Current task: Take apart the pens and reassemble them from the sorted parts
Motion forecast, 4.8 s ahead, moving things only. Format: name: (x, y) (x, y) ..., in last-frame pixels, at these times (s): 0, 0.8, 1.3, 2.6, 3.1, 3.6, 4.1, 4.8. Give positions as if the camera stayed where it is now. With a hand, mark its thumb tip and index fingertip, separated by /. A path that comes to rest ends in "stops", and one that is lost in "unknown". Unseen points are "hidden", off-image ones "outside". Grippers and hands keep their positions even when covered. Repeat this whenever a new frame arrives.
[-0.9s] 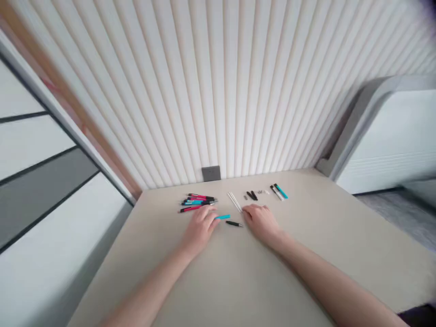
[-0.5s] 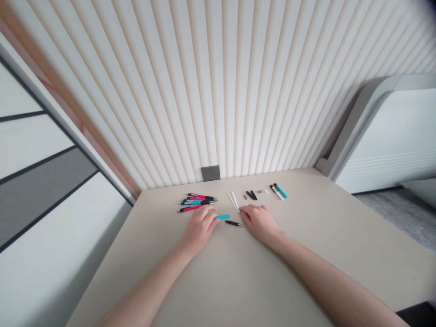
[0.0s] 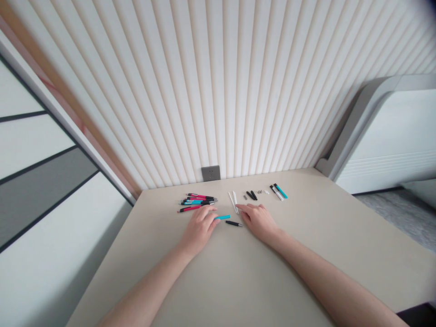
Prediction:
right hand: (243, 211)/(236, 207) (243, 208)/(240, 210) (244, 208)/(240, 208) (242, 208)/(234, 206) (241, 208)/(240, 212) (253, 201)/(251, 205) (251, 201)/(249, 204) (249, 201)/(248, 204)

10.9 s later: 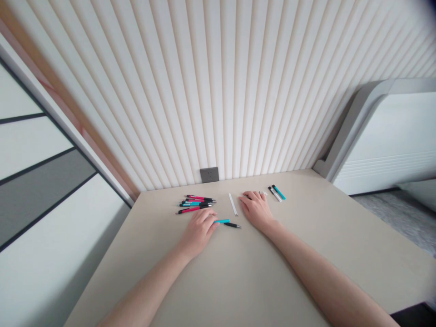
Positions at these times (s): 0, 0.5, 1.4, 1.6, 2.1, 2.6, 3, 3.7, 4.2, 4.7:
teal pen barrel: (221, 221) (221, 222) (221, 223) (221, 222) (220, 223) (221, 224) (223, 230) stops
black pen grip section: (231, 224) (231, 224) (231, 224) (231, 224) (231, 224) (231, 224) (231, 224) (228, 218) (224, 229) (223, 228)
left hand: (218, 224)/(219, 223) (218, 225)/(219, 223) (218, 226)/(220, 225) (218, 226)/(220, 225) (219, 227)/(221, 226) (219, 227)/(221, 226) (221, 234)/(224, 232) (223, 238)/(222, 234) (222, 233)/(221, 232) (222, 232)/(219, 236)
right hand: (244, 202)/(239, 199) (247, 205)/(242, 202) (246, 206)/(240, 202) (248, 204)/(243, 201) (249, 202)/(245, 196) (247, 206)/(238, 198) (244, 208)/(237, 205) (236, 220)/(233, 220) (230, 225)/(234, 237) (229, 227)/(229, 235)

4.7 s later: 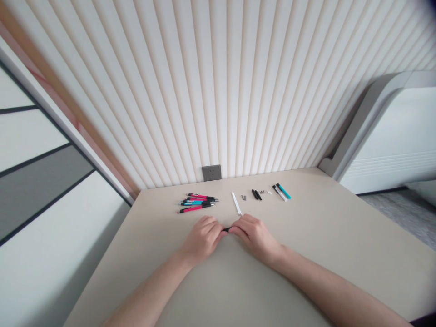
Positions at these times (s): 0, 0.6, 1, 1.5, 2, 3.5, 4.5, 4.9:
black pen grip section: (226, 229) (226, 226) (225, 224) (226, 222) (226, 222) (253, 201) (259, 193) (259, 193)
left hand: (226, 233)/(222, 237) (223, 229)/(220, 235) (222, 227)/(219, 234) (223, 227)/(226, 223) (222, 227)/(228, 223) (226, 234)/(225, 233) stops
right hand: (232, 228)/(233, 236) (233, 226)/(229, 224) (241, 215)/(235, 215) (270, 194)/(267, 190) (264, 193)/(263, 191) (258, 206)/(256, 205) (260, 198)/(261, 202) (266, 200)/(266, 205)

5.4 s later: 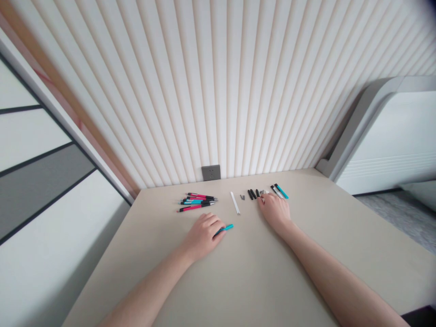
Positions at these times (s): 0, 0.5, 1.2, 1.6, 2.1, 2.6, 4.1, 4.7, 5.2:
right hand: (261, 198)/(263, 203) (260, 198)/(260, 203) (256, 200)/(252, 196) (254, 201)/(251, 200) (233, 226)/(230, 221) (228, 239)/(229, 235) (272, 191)/(270, 192) (272, 192)/(269, 191) (273, 194)/(270, 196)

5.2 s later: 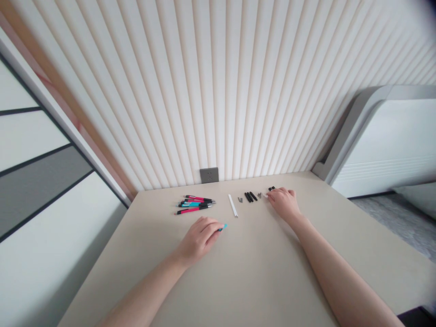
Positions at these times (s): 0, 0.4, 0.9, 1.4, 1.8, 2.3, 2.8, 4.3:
teal pen barrel: (223, 228) (223, 227) (223, 228) (223, 229) (223, 228) (222, 224) (259, 183) (279, 194)
left hand: (218, 233)/(224, 228) (218, 232)/(224, 228) (218, 233)/(224, 229) (218, 233)/(224, 229) (218, 233)/(224, 229) (216, 228)/(219, 226) (214, 227)/(219, 218) (184, 214)/(188, 211)
right hand: (270, 196)/(268, 198) (267, 196)/(264, 194) (267, 195)/(263, 194) (268, 195)/(263, 197) (269, 195)/(265, 196) (236, 223)/(229, 217) (260, 192)/(259, 186) (285, 194)/(282, 193)

